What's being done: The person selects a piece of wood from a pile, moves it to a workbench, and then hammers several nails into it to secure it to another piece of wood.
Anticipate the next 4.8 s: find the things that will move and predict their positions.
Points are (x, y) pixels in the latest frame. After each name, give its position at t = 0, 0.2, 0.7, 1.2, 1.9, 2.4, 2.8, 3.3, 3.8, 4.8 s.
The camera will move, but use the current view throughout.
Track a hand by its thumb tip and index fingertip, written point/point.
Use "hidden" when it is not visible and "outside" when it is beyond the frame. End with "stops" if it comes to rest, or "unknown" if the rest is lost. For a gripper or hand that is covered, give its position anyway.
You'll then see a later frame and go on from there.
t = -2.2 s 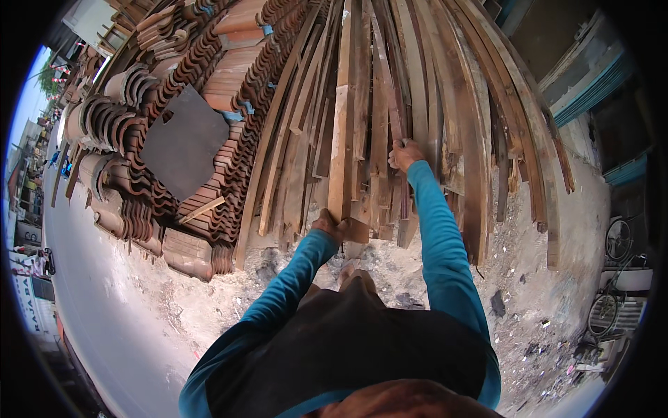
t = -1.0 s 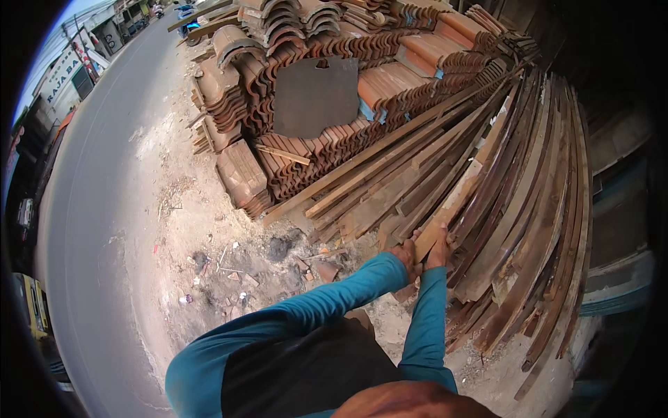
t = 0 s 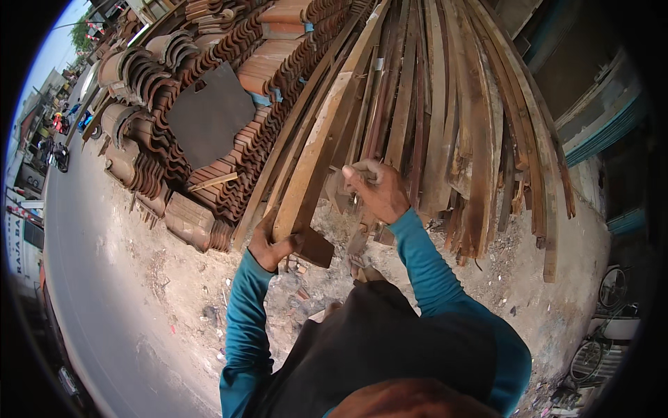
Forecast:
light wooden beam with white patch and end block: (339, 89) (351, 96) (346, 92) (350, 94) (342, 107) (344, 129) (343, 133) (343, 133) (343, 133) (333, 140)
dark red wooden strip: (382, 89) (382, 89) (371, 84) (374, 88) (362, 40) (403, 136) (382, 129) (413, 167) (429, 153) (408, 132)
left hand: (301, 239)/(292, 208) (302, 247)/(294, 213) (304, 257)/(294, 227) (305, 258)/(299, 229) (327, 262)/(318, 229) (352, 237)/(334, 211) (397, 149)/(388, 152) (417, 215)/(411, 213) (435, 182)/(423, 173) (348, 246)/(337, 234)
right hand: (348, 166)/(356, 165) (373, 161)/(387, 163) (336, 193)/(346, 197) (333, 194)/(343, 194) (407, 134)/(390, 137) (414, 294)/(401, 292) (376, 285)/(373, 286) (369, 340)/(382, 338) (395, 286)/(396, 292) (400, 210)/(416, 201)

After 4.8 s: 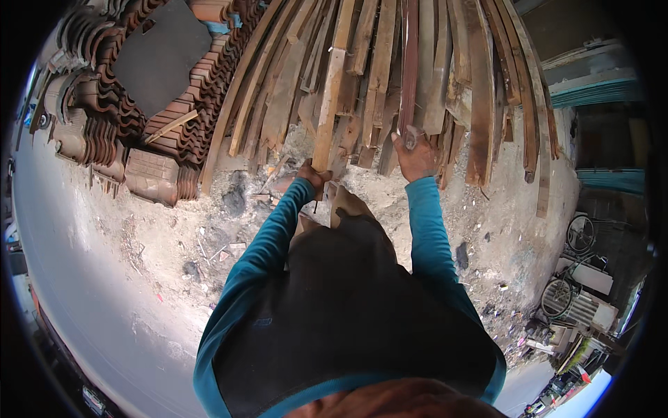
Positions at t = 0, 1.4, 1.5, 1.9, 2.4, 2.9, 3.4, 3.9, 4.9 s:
light wooden beam with white patch and end block: (337, 57) outside outside (319, 30) (284, 129) (362, 9) (343, 20) (324, 61) outside
dark red wooden strip: (410, 57) (421, 15) (421, 15) (421, 15) (421, 15) (421, 15) (421, 15) (421, 15) hidden
left hand: (334, 176)/(321, 164) (321, 194)/(308, 172) (311, 209)/(301, 188) (296, 293)/(292, 265) (309, 289)/(285, 263) (318, 292)/(303, 275) (323, 291)/(308, 280) (293, 340)/(282, 334) (244, 351)/(230, 340)
right hand: (397, 138)/(412, 129) (348, 2)/(346, 9) (339, 10)/(335, 17) (322, 59)/(324, 66) (330, 99)/(329, 101) (361, 18)/(375, 28) (345, 34)/(344, 40) (340, 86)/(333, 93) (275, 121)/(239, 103)

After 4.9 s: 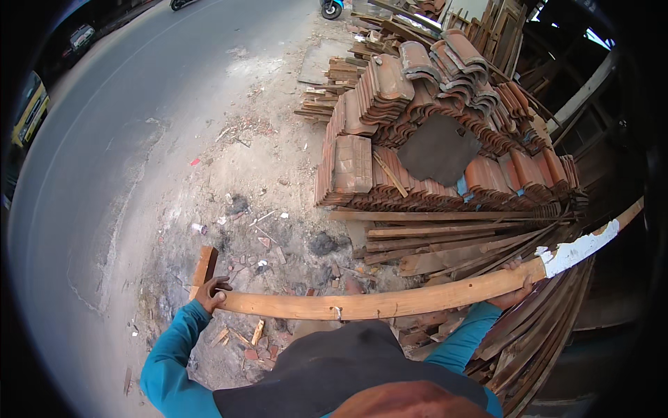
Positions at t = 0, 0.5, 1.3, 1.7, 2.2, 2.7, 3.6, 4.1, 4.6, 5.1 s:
light wooden beam with white patch and end block: (491, 284) (438, 195) (320, 25) (308, 6) outside outside outside outside outside outside
left hand: (227, 302)/(223, 279) (196, 212)/(195, 214) (185, 112)/(177, 108) (188, 85)/(181, 91) (202, 62)/(192, 70) (201, 52)/(194, 58) (244, 43)/(237, 46) outside (292, 25)/(294, 26) (268, 38)/(265, 40)
right hand: (531, 277)/(523, 259) (503, 191)/(490, 162) (343, 11)/(342, 8) outside outside outside outside outside (320, 3)/(322, 9) outside

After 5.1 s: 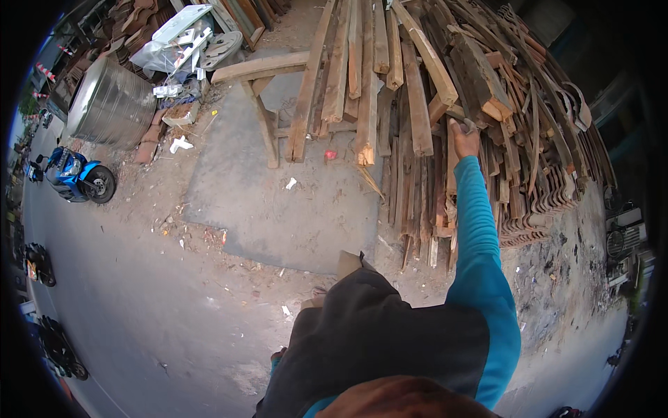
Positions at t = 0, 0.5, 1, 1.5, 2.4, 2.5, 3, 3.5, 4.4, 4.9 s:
light wooden beam with white patch and end block: (420, 44) (409, 28) outside (388, 9) stops
left hand: (288, 344)/(283, 349) (252, 290)/(253, 293) (237, 252)/(236, 255) (192, 212)/(192, 215) (150, 168)/(150, 172) (146, 161)/(145, 165) (153, 87)/(151, 88) (200, 55)/(200, 57) outside (358, 5)/(363, 2)
right hand: (452, 122)/(465, 121) (435, 94)/(451, 92) (434, 57)/(443, 43) (306, 52)/(319, 38) (236, 47)/(247, 41) (239, 47)/(251, 46) (237, 47)/(248, 51) (237, 52)/(245, 51) outside (461, 22)/(472, 22)

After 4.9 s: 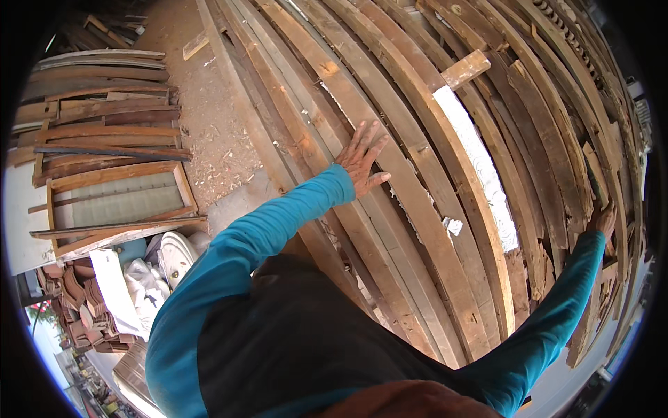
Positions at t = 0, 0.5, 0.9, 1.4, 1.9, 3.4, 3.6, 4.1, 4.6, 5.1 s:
claw hammer with black handle: hidden (595, 170) (609, 168) (544, 246) (344, 333) outside outside outside outside outside
long brown wooden plank with nails: (269, 162) (269, 162) (269, 162) (269, 162) (293, 182) (350, 323) (354, 326) (358, 327) (359, 326) (356, 321)
left hand: (384, 172)/(379, 134) (389, 178)/(388, 135) (390, 178)/(388, 137) (357, 153)/(357, 121) (273, 171)/(287, 185) (336, 309)/(363, 305) (338, 307)/(364, 304) (336, 304)/(361, 302) stops
right hand: (600, 195)/(613, 195) (596, 181)/(602, 189) (610, 201)/(616, 206) (518, 261)/(509, 270) (312, 319)/(312, 327) outside outside outside outside outside

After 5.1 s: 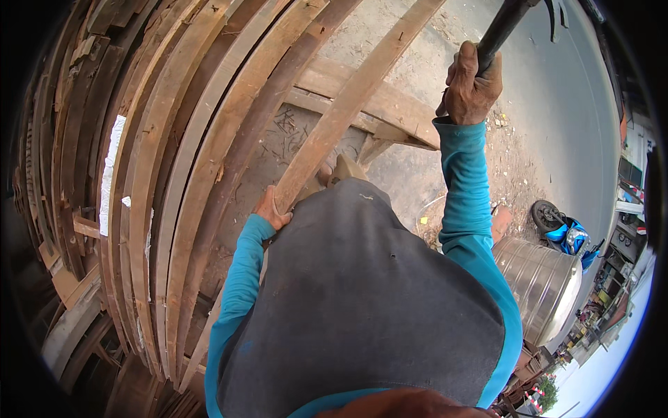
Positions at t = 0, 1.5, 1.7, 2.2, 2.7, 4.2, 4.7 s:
claw hammer with black handle: (496, 37) (538, 74) (442, 80) (520, 123) (492, 144) (503, 150) (514, 146)
long brown wooden plank with nails: (285, 193) (287, 198) (285, 195) (283, 193) (291, 193) (360, 139) (319, 230)
left hand: (290, 215)/(278, 189) (291, 214)/(275, 196) (289, 210)/(273, 191) (286, 205)/(269, 179) (288, 211)/(274, 176) (351, 144)/(341, 131) (315, 242)/(297, 240)
right hand: (466, 45)/(465, 54) (514, 73)/(499, 81) (431, 90)/(435, 94) (507, 138)/(495, 130) (489, 158)/(483, 159) (503, 162)/(501, 160) (513, 155)/(510, 156)

